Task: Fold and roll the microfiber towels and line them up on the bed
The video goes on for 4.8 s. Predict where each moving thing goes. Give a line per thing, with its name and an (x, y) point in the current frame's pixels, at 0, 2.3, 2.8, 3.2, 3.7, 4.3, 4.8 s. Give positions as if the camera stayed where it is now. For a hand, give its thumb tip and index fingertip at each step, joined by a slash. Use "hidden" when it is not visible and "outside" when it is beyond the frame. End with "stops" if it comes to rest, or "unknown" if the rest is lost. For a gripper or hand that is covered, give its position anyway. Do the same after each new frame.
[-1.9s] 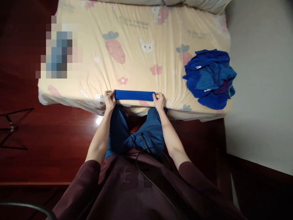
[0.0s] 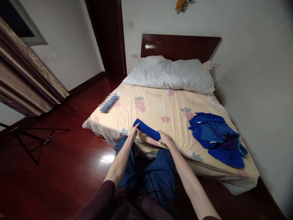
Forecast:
blue microfiber towel: (147, 130) hidden (119, 101) (116, 103) stops
blue microfiber towel: hidden hidden hidden hidden (204, 118) (202, 114) (161, 127)
left hand: (141, 121)/(141, 122) (110, 93)/(107, 89) (118, 113)/(120, 112) (127, 129)/(131, 125) (127, 169)/(131, 168) (125, 171)/(128, 170) (142, 159)/(141, 147)

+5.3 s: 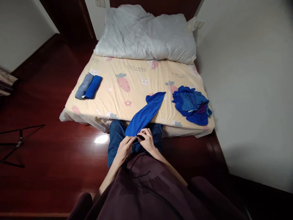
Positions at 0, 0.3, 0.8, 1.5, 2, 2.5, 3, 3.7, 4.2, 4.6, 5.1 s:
blue microfiber towel: (146, 114) (143, 118) (131, 139) (124, 136) (129, 121) (133, 107) (135, 129) (134, 89) (134, 103) stops
left hand: (132, 141)/(138, 137) (118, 146)/(124, 140) (82, 145)/(89, 141) (70, 139)/(69, 137) (72, 109)/(73, 108) (75, 110)/(72, 107) (81, 106)/(82, 106) (81, 88)/(82, 87) (97, 113)/(98, 111) (98, 110)/(101, 109) (102, 93)/(104, 91)
right hand: (139, 136)/(136, 135) (145, 130)/(143, 131) (172, 127)/(169, 124) (168, 137)/(168, 138) (181, 114)/(181, 114) (187, 114)/(187, 114) (185, 111)/(187, 111) (181, 96)/(180, 96) (169, 113)/(168, 114) (165, 113)/(166, 110) (141, 108)/(143, 104)

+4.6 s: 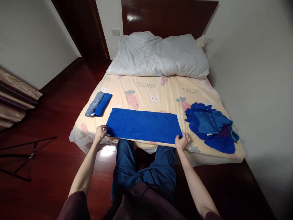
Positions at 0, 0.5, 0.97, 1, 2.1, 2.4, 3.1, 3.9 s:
left hand: (106, 128)/(109, 127) (111, 110)/(113, 108) (112, 106)/(114, 105) (113, 106)/(114, 104) (129, 125)/(125, 120) stops
right hand: (178, 135)/(180, 131) (150, 127)/(153, 122) (150, 127)/(153, 122) (150, 127)/(153, 122) (151, 126)/(153, 121) (150, 126)/(154, 121) (153, 121)/(153, 116) (169, 116)/(169, 112)

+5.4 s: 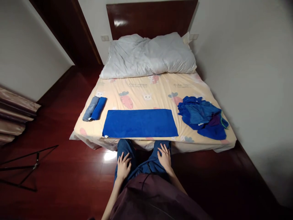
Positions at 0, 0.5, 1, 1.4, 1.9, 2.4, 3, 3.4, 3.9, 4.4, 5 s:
blue microfiber towel: (140, 123) (140, 123) (140, 123) (140, 123) (140, 123) (140, 122) (139, 122) (137, 118) (128, 108) (132, 111) (143, 143)
left hand: (129, 160)/(131, 157) (135, 148)/(136, 146) (143, 147)/(143, 145) (142, 139)/(142, 139) (141, 138)/(142, 136) (141, 137)/(142, 135) (140, 137)/(142, 135) (133, 130)/(133, 132) unknown
right hand: (159, 152)/(157, 149) (159, 151)/(157, 149) (160, 151)/(157, 149) (160, 152)/(157, 149) (153, 124)/(151, 123) (139, 111)/(139, 109) (139, 106)/(139, 106) (140, 96)/(141, 96) (147, 90)/(149, 86) (158, 96)/(161, 93) (170, 121)/(172, 117)

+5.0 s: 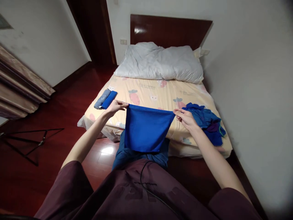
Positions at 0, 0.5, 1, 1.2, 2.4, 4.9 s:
blue microfiber towel: (146, 128) (150, 94) (145, 115) (145, 115) (145, 118) (145, 118)
left hand: (130, 105)/(127, 105) (131, 86)/(129, 86) (132, 125)/(130, 127) (132, 123)/(130, 125) (133, 120)/(130, 122) (135, 133)/(137, 126)
right hand: (173, 112)/(174, 110) (171, 98)/(173, 97) (155, 127)/(159, 129) (157, 126)/(161, 128) (155, 124)/(157, 124) (156, 129)/(159, 132)

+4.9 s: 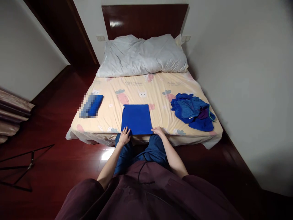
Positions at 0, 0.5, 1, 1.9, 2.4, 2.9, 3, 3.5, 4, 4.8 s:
left hand: (129, 136)/(130, 129) (121, 134)/(121, 133) (122, 133)/(121, 135) (122, 134)/(123, 132) (122, 132)/(123, 130) (123, 128)/(123, 127) stops

